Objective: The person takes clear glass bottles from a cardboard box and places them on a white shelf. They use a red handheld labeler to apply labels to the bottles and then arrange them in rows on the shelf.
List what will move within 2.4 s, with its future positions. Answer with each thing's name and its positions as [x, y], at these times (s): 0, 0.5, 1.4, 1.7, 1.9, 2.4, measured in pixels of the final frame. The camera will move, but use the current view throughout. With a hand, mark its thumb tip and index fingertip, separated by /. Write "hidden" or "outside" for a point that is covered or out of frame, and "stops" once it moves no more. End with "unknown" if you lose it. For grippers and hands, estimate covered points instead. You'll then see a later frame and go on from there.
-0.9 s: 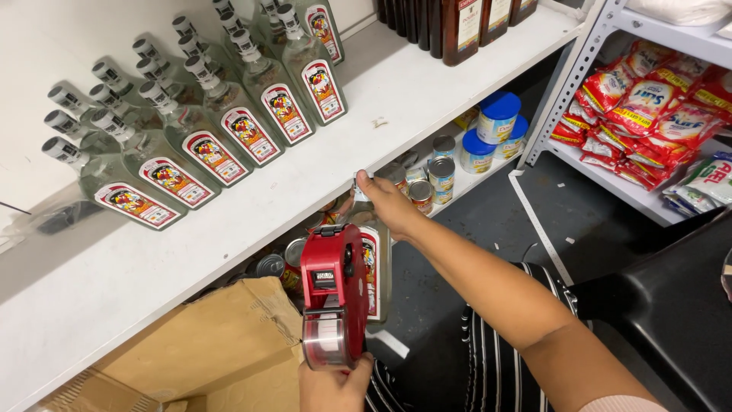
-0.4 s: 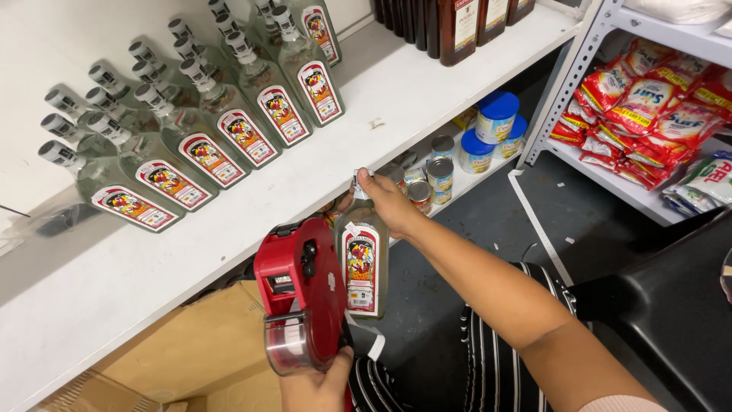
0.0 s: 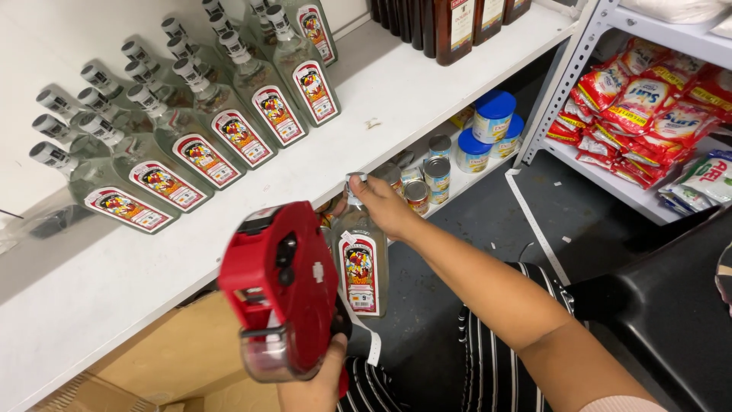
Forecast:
red handheld labeler: [286, 291] [273, 259] [288, 252] [289, 252] [288, 252] [291, 241]
clear glass bottle with red label: [360, 257] [359, 263] [352, 274] stops
left hand: [341, 343]/[322, 310] [325, 321]/[326, 303] [330, 317]/[336, 291] [333, 317]/[337, 289] [332, 318]/[337, 288] [328, 307]/[343, 280]
right hand: [356, 177]/[339, 194] [350, 187]/[332, 202] [342, 193]/[332, 207] [343, 192]/[335, 203] [343, 191]/[339, 202] [340, 196]/[331, 213]

